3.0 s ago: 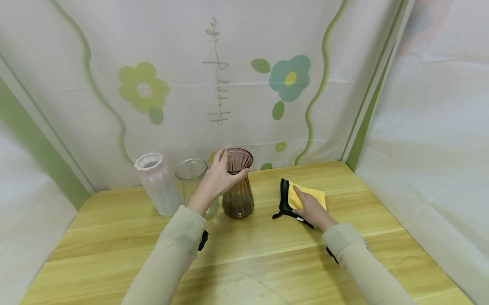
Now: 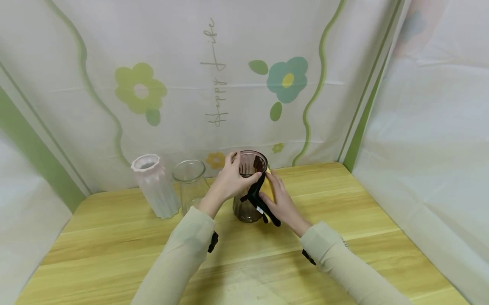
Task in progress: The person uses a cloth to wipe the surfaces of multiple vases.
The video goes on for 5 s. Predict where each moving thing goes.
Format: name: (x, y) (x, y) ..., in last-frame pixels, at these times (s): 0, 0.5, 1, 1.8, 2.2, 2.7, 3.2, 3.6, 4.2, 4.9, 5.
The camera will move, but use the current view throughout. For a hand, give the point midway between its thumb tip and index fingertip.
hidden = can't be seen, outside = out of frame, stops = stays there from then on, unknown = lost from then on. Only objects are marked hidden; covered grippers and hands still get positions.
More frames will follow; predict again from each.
yellow and black cloth: (262, 197) (261, 198) (267, 207) (263, 191) (263, 195) (268, 205) (265, 200) (265, 191) (266, 202) stops
right hand: (263, 183) (263, 185) (266, 196) (266, 178) (264, 182) (265, 193) (266, 188) (266, 175) (265, 189) stops

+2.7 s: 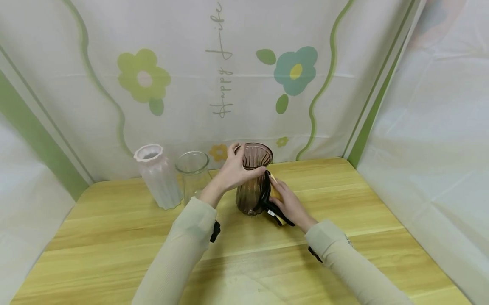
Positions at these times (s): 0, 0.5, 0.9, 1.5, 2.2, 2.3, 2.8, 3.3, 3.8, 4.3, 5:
yellow and black cloth: (272, 200) (269, 194) (269, 186) (270, 197) (270, 196) (270, 193) (266, 189) (270, 199) (269, 193) (268, 189) (273, 202)
right hand: (269, 188) (270, 182) (271, 170) (269, 184) (271, 184) (271, 181) (268, 175) (271, 187) (272, 179) (271, 175) (272, 190)

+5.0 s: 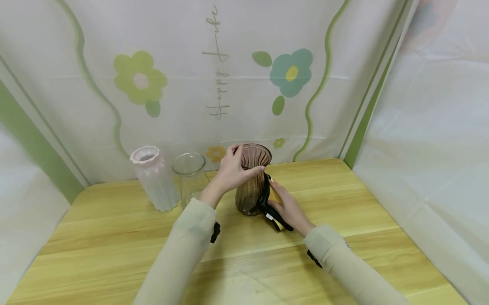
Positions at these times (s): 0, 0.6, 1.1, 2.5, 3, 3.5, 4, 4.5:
yellow and black cloth: (270, 203) (263, 182) (264, 193) (264, 190) (269, 202) (264, 193) (262, 187) (267, 201)
right hand: (269, 191) (269, 171) (265, 180) (265, 177) (267, 190) (266, 180) (264, 175) (266, 190)

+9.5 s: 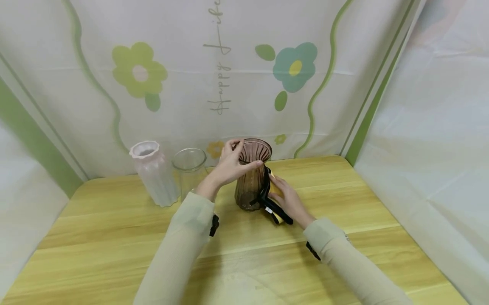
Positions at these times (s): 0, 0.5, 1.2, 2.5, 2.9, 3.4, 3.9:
yellow and black cloth: (268, 197) (268, 174) (267, 191) (264, 184) (267, 194) (267, 193) (263, 177)
right hand: (269, 185) (271, 164) (268, 178) (266, 169) (268, 182) (268, 181) (268, 166)

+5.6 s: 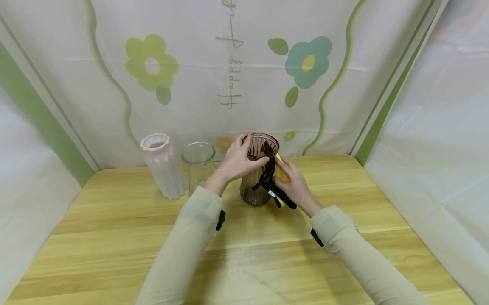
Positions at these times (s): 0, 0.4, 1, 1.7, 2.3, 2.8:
yellow and black cloth: (273, 180) (275, 192) (273, 182) (272, 180) (274, 190) (270, 177)
right hand: (275, 168) (275, 180) (276, 169) (273, 167) (275, 178) (275, 163)

